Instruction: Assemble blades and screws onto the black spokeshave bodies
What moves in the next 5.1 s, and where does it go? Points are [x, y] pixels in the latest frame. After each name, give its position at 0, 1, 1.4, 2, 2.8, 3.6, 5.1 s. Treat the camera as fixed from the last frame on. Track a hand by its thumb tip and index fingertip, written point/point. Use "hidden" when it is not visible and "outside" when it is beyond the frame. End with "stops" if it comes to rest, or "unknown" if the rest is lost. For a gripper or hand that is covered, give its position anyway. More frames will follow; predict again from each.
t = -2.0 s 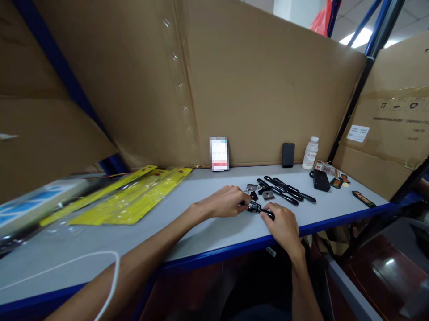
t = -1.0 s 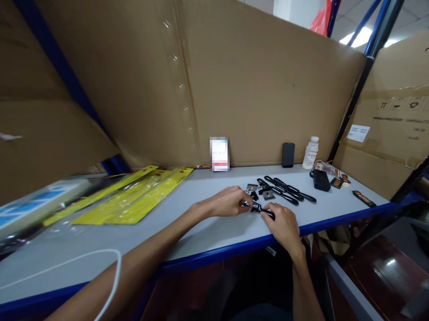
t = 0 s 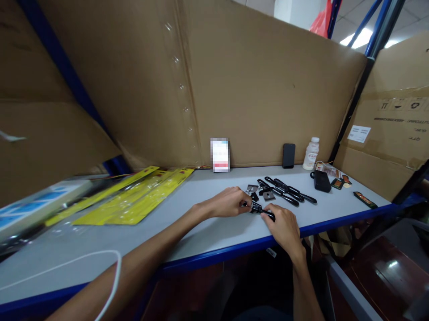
black spokeshave with blade: [257, 208] [258, 208] [258, 204] [262, 189] [267, 180] [258, 178] [272, 183]
left hand: [247, 208]/[248, 213] [256, 209]/[250, 207] [253, 205]/[250, 207] [244, 207]/[254, 204] [244, 207]/[250, 210] [245, 207]/[250, 210] [253, 199]/[259, 185]
right hand: [264, 213]/[262, 212] [264, 213]/[262, 212] [266, 212]/[267, 211] [277, 199]/[276, 200] [279, 189]/[278, 189] [270, 182]/[270, 183] [305, 196]/[308, 200]

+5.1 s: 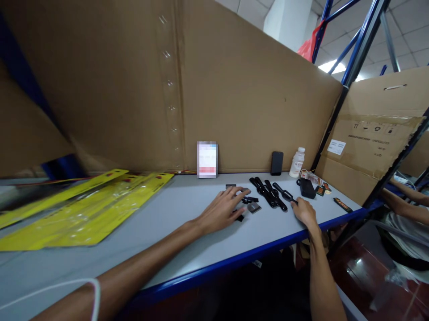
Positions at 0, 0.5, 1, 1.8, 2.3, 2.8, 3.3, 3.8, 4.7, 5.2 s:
black spokeshave body: [286, 195] [276, 196] [264, 206] [260, 210] [259, 211] [259, 210] [261, 209] [259, 213] [246, 217] [253, 219]
square steel blade: [254, 207] [254, 207] [254, 207] [254, 207] [254, 207] [254, 207] [224, 207] [221, 207] [223, 206] [218, 195]
pile of black caps and steel blades: [245, 200] [235, 196] [223, 205] [219, 204] [220, 203] [227, 198] stops
left hand: [244, 207]/[250, 192] [250, 209]/[255, 200] [217, 205]/[223, 197] [206, 204]/[204, 199] [206, 200]/[206, 193] [221, 194]/[215, 193] [229, 201]/[231, 198] [223, 203]/[229, 203] [222, 203]/[227, 202] [219, 194]/[222, 190]
right hand: [293, 203]/[295, 206] [279, 204]/[278, 208] [270, 215]/[269, 219] [267, 217]/[267, 222] [267, 216]/[268, 221] [267, 217]/[267, 221] [267, 216]/[267, 220] [259, 228]/[260, 223] [265, 219]/[257, 213] [271, 221]/[263, 217]

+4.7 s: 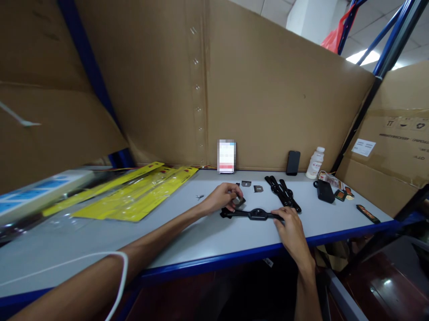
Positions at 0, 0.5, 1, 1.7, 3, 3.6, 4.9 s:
square steel blade: [238, 202] [234, 191] [259, 213] [262, 217] [262, 214] stops
black cap iron: [226, 214] [226, 214] [226, 214] [226, 214] [227, 214] [240, 206] [261, 211]
left hand: [237, 198]/[241, 198] [235, 190]/[238, 186] [260, 206]/[265, 208] [264, 210]/[269, 212] [222, 216]/[229, 208] [242, 207]/[247, 206] [261, 220]/[267, 210]

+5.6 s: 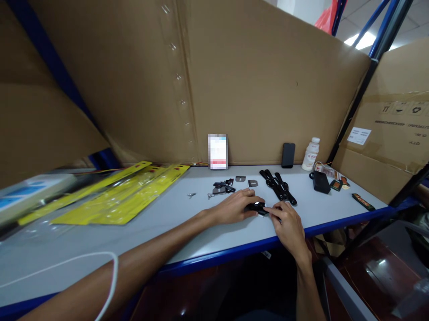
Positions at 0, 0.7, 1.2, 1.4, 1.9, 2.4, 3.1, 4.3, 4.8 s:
small silver screw: [192, 194] hidden hidden hidden [255, 201] hidden hidden hidden hidden
left hand: [258, 212]/[266, 203] [203, 184]/[202, 183] [193, 200]/[194, 196] [195, 194]/[195, 194] [251, 197]/[255, 202] [256, 204]/[255, 211] [259, 205]/[269, 205] [261, 207]/[266, 207] [262, 200]/[264, 204]
right hand: [272, 213]/[262, 207] [273, 213]/[263, 208] [273, 212]/[263, 207] [273, 212]/[263, 207] [271, 213]/[261, 207] [271, 213]/[260, 207] [274, 213]/[268, 207] [274, 212]/[267, 204] [274, 212]/[271, 210]

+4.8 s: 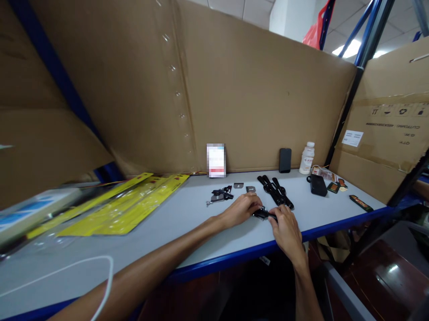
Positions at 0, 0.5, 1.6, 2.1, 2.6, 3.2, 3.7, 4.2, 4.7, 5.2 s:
right hand: [272, 217]/[268, 215] [272, 216]/[268, 215] [272, 217]/[264, 209] [272, 217]/[265, 208] [265, 217]/[270, 211] [263, 216]/[268, 213] [269, 216]/[270, 212] [272, 219]/[267, 216] [270, 218]/[266, 215] [269, 217]/[265, 214]

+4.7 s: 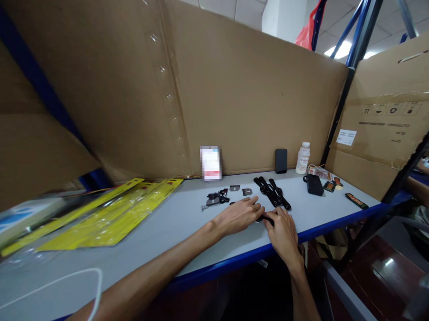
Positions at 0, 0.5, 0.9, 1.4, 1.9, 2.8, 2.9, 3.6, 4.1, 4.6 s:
left hand: [253, 214]/[259, 217] [257, 210]/[259, 215] [257, 209]/[259, 215] [255, 209]/[257, 213] [253, 209]/[261, 209] [255, 209]/[262, 210] [254, 208]/[262, 211] [256, 211]/[250, 215] [250, 202]/[254, 206] [252, 210]/[256, 210]

